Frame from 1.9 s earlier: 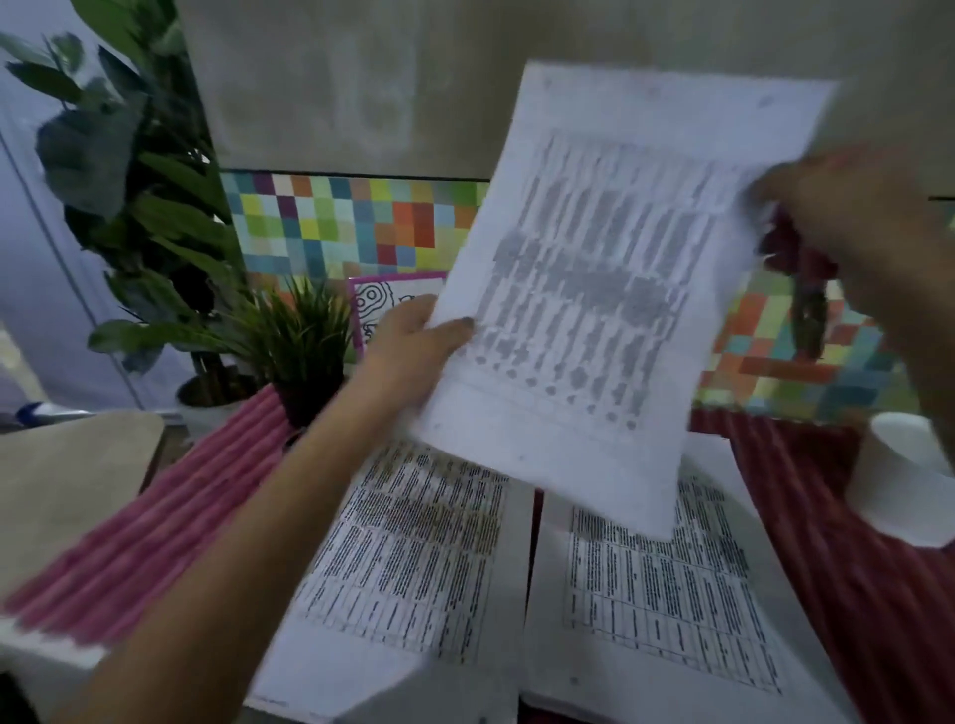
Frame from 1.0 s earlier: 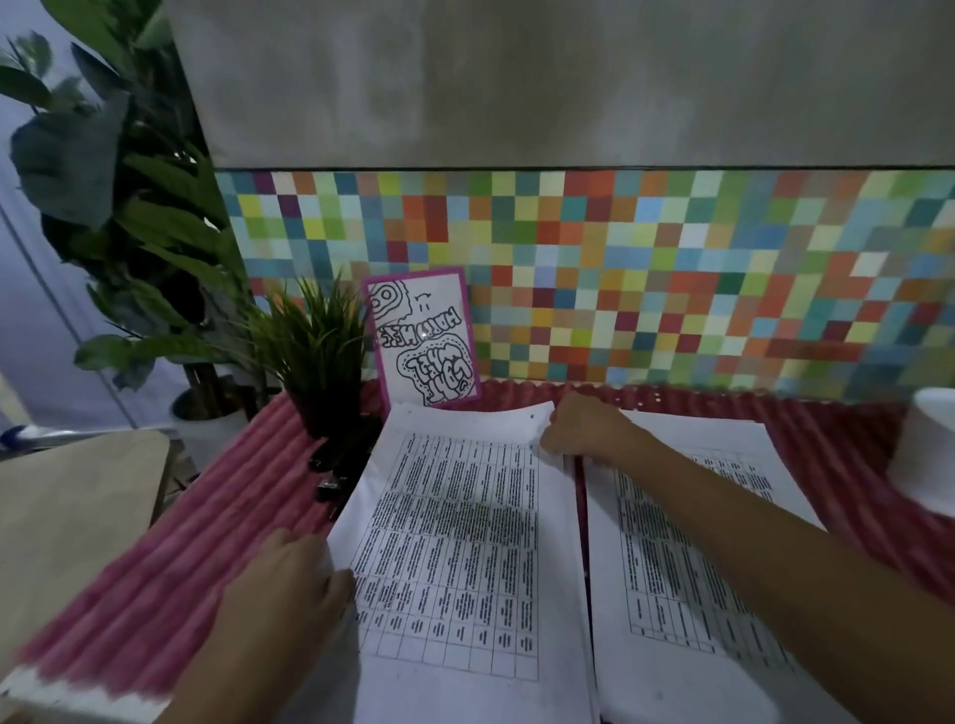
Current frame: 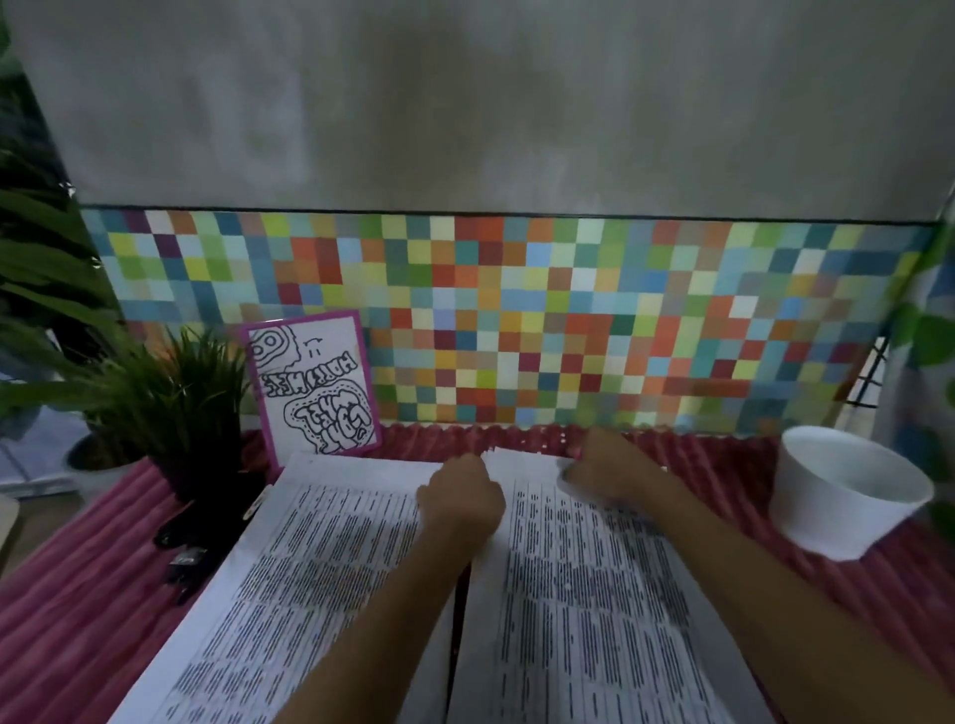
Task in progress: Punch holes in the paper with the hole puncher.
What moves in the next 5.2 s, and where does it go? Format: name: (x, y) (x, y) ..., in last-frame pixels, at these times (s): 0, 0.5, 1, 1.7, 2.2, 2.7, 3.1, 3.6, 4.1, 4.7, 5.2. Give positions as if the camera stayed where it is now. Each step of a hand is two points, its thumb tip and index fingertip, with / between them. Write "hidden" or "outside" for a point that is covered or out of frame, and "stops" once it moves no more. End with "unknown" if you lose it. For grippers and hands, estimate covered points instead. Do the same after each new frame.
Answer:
pink-handled hole puncher: (534, 476) (554, 461) (601, 494) (601, 495) (542, 467) (562, 432) (550, 432) (568, 410) (566, 404) (637, 441) (617, 460)
printed paper sheets: (589, 590) (587, 584) (584, 592) (586, 595) (577, 586) (586, 587) (590, 589) (595, 591) (594, 587) (611, 567) (607, 581)
left hand: (488, 479)/(480, 483) (483, 475)/(477, 449) (484, 490)/(492, 468) (493, 476)/(490, 465) (488, 473)/(490, 457) (495, 446)/(499, 447) (507, 447)/(513, 431) (529, 459)/(529, 439) (516, 430)/(526, 440) (516, 476)/(534, 466) (512, 441)/(515, 471)
right hand: (571, 479)/(577, 487) (548, 464)/(554, 488) (541, 474)/(544, 485) (534, 477)/(542, 473) (524, 477)/(525, 485) (529, 438)/(541, 455) (512, 438)/(515, 405) (550, 423)/(536, 418) (542, 419)/(543, 431) (589, 404)/(591, 404) (562, 410)/(568, 411)

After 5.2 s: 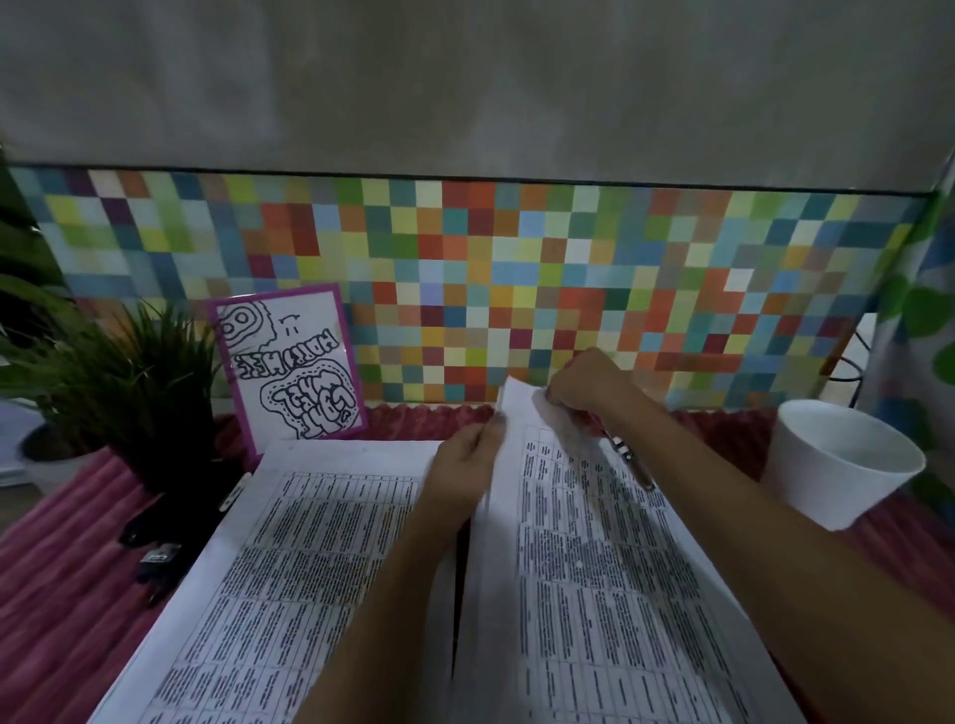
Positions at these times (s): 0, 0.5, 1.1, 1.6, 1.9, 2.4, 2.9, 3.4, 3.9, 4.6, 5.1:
pink-handled hole puncher: (615, 439) (643, 443) (545, 396) (544, 395) (542, 394) (528, 371) (521, 368) (515, 374) (564, 363) (521, 378) (556, 358)
printed paper sheets: (604, 560) (580, 562) (583, 571) (581, 574) (581, 574) (582, 578) (582, 573) (578, 576) (573, 578) (584, 588) (584, 585)
left hand: (507, 422)/(510, 452) (500, 437)/(503, 422) (503, 425)/(507, 411) (499, 422)/(502, 403) (498, 424)/(505, 407) (504, 427)/(512, 422) (506, 426)/(509, 434) (504, 422)/(510, 426) (500, 417)/(501, 405) (500, 419)/(508, 402) (504, 425)/(516, 416)
right hand: (558, 389)/(565, 390) (586, 401)/(578, 409) (527, 414)/(531, 405) (508, 405)/(496, 372) (506, 400)/(492, 374) (486, 409)/(497, 395) (481, 407)/(495, 386) (485, 409)/(489, 406) (534, 382)/(522, 381) (485, 401)/(484, 402) (507, 331)/(516, 294)

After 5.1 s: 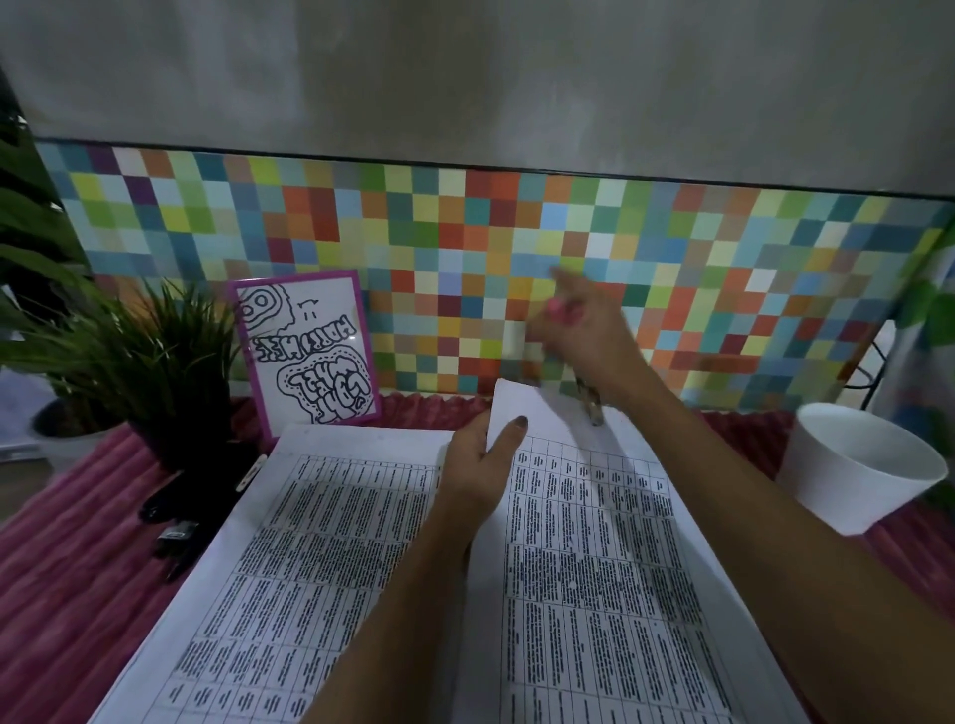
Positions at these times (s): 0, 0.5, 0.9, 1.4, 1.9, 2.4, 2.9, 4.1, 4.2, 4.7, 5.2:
pink-handled hole puncher: (576, 352) (550, 334) (543, 337) (552, 343) (542, 351) (553, 360) (624, 361) (624, 363) (627, 367) (594, 385) (587, 390)
printed paper sheets: (597, 579) (594, 569) (593, 568) (593, 571) (593, 578) (593, 587) (595, 585) (601, 590) (600, 591) (602, 608) (601, 615)
left hand: (521, 417)/(532, 409) (520, 414)/(533, 401) (523, 419)/(535, 400) (530, 417)/(537, 419) (514, 418)/(517, 448) (517, 419)/(516, 455) (515, 408)/(524, 439) (515, 412)/(524, 437) (515, 413)/(528, 435) (565, 434)/(556, 396) (573, 450)/(563, 442)
right hand: (527, 323)/(537, 286) (566, 273)/(556, 277) (551, 273)/(535, 282) (576, 255)/(555, 292) (534, 276)/(523, 288) (552, 301)/(543, 300) (626, 301)/(608, 303) (635, 299)/(609, 309) (639, 304)/(616, 313) (587, 311)/(574, 342) (574, 323)/(558, 329)

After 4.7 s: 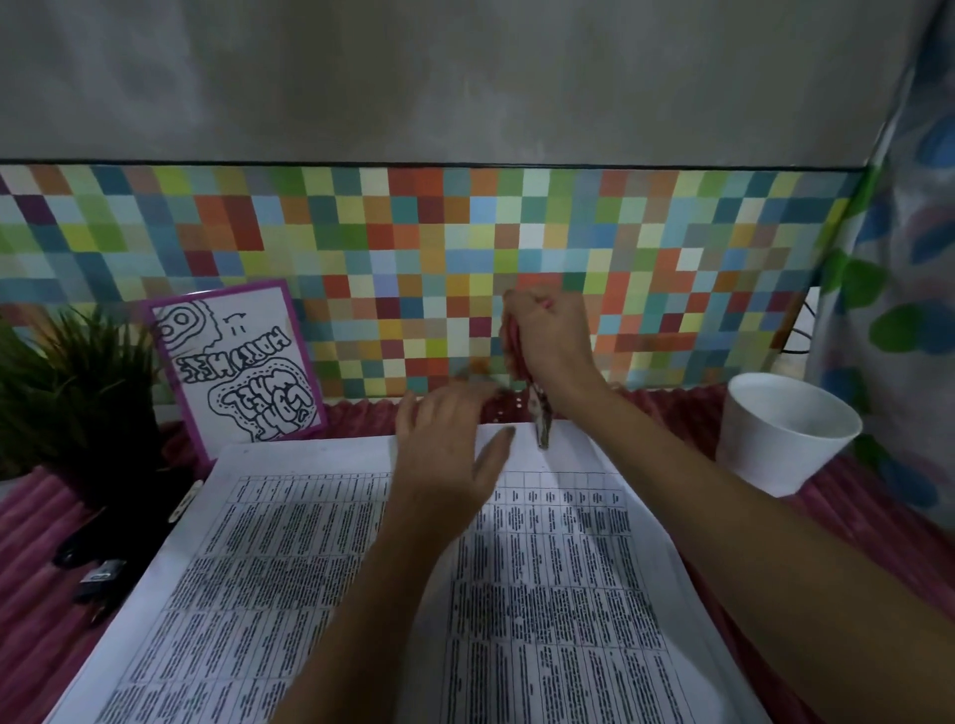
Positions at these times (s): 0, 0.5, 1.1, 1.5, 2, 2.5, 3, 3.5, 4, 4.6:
pink-handled hole puncher: (530, 376) (523, 382) (591, 379) (591, 382) (598, 392) (594, 388) (595, 377) (594, 380) (588, 389) (608, 385)
printed paper sheets: (549, 597) (549, 604) (538, 615) (538, 617) (547, 614) (546, 614) (544, 607) (544, 600) (546, 604) (567, 608)
left hand: (504, 428)/(493, 391) (514, 443)/(505, 436) (513, 446)/(503, 441) (515, 442)/(507, 434) (583, 427)/(578, 437) (579, 427)/(573, 437) (582, 424)/(576, 425) (580, 425)/(572, 425) (578, 434)/(572, 425) (603, 431)/(595, 427)
right hand: (516, 303)/(506, 335) (504, 317)/(489, 324) (576, 318)/(560, 327) (584, 321)/(564, 331) (589, 319)/(572, 325) (595, 310)/(579, 340) (593, 307)/(575, 306) (589, 312)/(570, 301) (582, 327)/(584, 313) (590, 318)/(623, 333)

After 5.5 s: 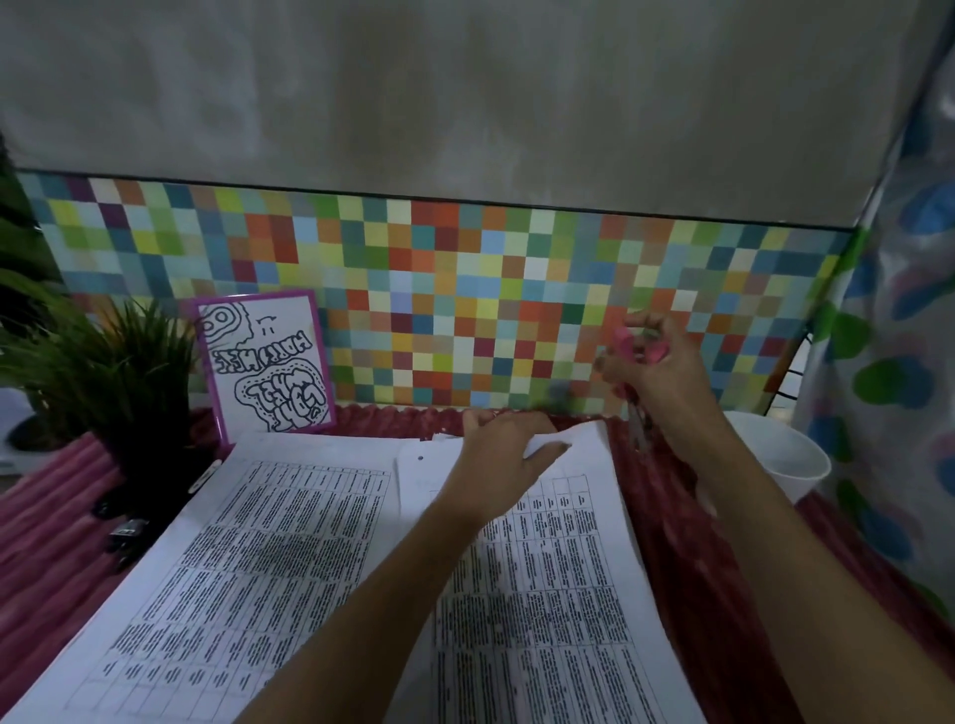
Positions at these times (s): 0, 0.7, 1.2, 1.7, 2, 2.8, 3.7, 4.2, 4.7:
pink-handled hole puncher: (636, 376) (726, 366) (751, 357) (680, 302) (640, 271) hidden (432, 474) (435, 480) (423, 478)
printed paper sheets: (525, 597) (572, 440) (591, 361) (587, 354) (477, 261) (287, 564) (288, 575) (282, 593) (256, 584)
left hand: (567, 431)/(558, 445) (498, 388)/(482, 382) (483, 327)/(468, 311) (483, 338)/(457, 332) (358, 247)/(360, 233) (169, 541)/(185, 521) (175, 546)/(162, 555) (263, 575)/(234, 508) outside
right hand: (592, 360)/(618, 324) (658, 350)/(655, 336) (728, 295)/(720, 293) unknown

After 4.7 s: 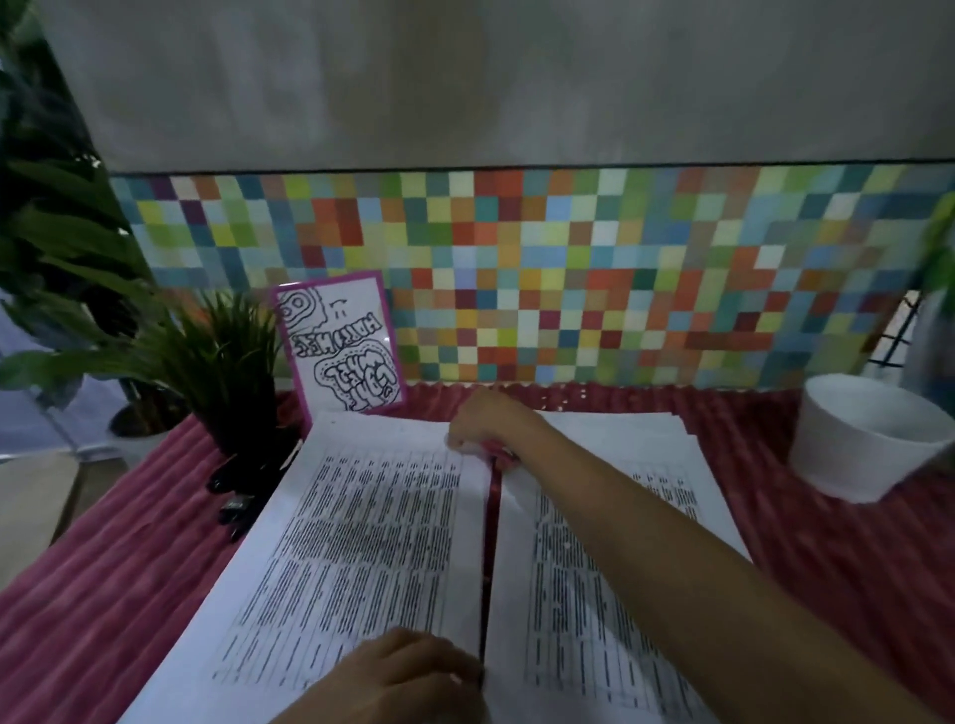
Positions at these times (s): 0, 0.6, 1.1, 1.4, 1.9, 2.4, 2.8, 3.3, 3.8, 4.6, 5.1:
pink-handled hole puncher: (500, 452) (593, 413) (594, 412) (594, 397) (569, 404) (610, 429) (591, 396) (586, 383) (604, 408) (624, 324) (576, 312)
printed paper sheets: (612, 560) (613, 522) (607, 509) (606, 507) (593, 508) (599, 513) stops
left hand: outside/(494, 707) (511, 420)/(509, 414) (516, 434)/(525, 429) (519, 408)/(524, 408) (505, 433)/(508, 405) (505, 424)/(514, 393) (524, 409)/(525, 414) (537, 402)/(538, 405) (525, 392)/(527, 390) (538, 385)/(549, 394) (539, 384)/(551, 397)
right hand: (453, 444)/(466, 438) (582, 450)/(584, 441) (583, 450)/(573, 433) (582, 421)/(593, 421) (568, 423)/(581, 423) (566, 410)/(568, 414) (580, 396)/(577, 395) (567, 388)/(552, 360) (573, 403)/(585, 413) (622, 277)/(629, 251) (585, 257)/(579, 252)

